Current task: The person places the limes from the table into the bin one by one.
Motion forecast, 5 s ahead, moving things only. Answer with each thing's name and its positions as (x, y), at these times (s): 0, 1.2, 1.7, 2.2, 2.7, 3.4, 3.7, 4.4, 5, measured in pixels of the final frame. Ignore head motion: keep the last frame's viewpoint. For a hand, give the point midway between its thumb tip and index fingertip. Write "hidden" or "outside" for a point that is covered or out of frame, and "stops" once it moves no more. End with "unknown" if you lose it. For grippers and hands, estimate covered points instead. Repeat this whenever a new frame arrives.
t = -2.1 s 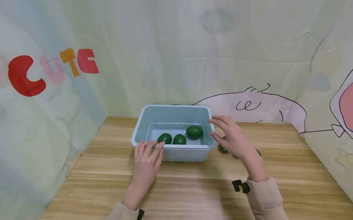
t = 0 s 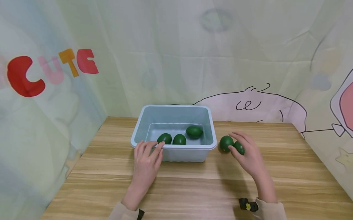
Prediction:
right hand: (221, 140) (238, 144) (243, 145) (244, 148) (243, 150) (241, 151) stops

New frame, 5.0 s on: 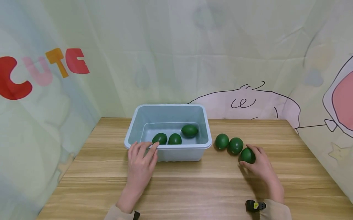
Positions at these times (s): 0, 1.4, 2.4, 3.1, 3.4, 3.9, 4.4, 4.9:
green lime: (247, 156) (250, 151) (249, 141) (247, 134) (243, 132) (236, 129) (229, 129) (223, 127)
right hand: (236, 152) (238, 148) (237, 139) (234, 133) (230, 131) (223, 128) (216, 129) (210, 128)

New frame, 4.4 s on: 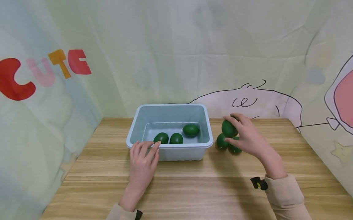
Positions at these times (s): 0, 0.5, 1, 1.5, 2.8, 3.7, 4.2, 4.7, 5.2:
green lime: (230, 128) (224, 126) (216, 125) (209, 125) (199, 127) (196, 130) (193, 133) (194, 140) (194, 140)
right hand: (217, 128) (211, 127) (204, 126) (197, 127) (187, 129) (184, 131) (185, 130) (187, 127) (191, 125)

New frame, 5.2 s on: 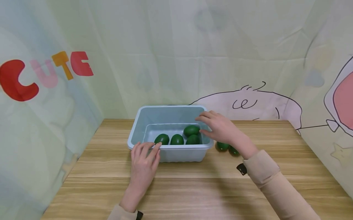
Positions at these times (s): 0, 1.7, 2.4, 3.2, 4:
right hand: (191, 126) (206, 126) (213, 129) (217, 133) (224, 134)

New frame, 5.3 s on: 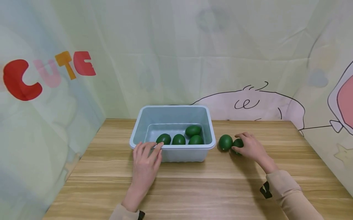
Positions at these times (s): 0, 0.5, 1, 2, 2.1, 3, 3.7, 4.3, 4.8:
green lime: (238, 146) (238, 146) (239, 145) (241, 146) (241, 146) (244, 143) (243, 139) (240, 135) (238, 131)
right hand: (226, 141) (226, 142) (226, 143) (228, 144) (229, 144) (231, 140) (231, 136) (228, 133) (226, 129)

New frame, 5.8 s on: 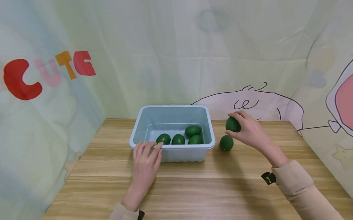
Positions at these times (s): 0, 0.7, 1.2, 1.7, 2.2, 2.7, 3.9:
green lime: (233, 125) (228, 120) (221, 116) (214, 114) (205, 112) (199, 113) (192, 124)
right hand: (220, 123) (215, 118) (209, 115) (200, 113) (193, 114) (187, 114) (181, 128)

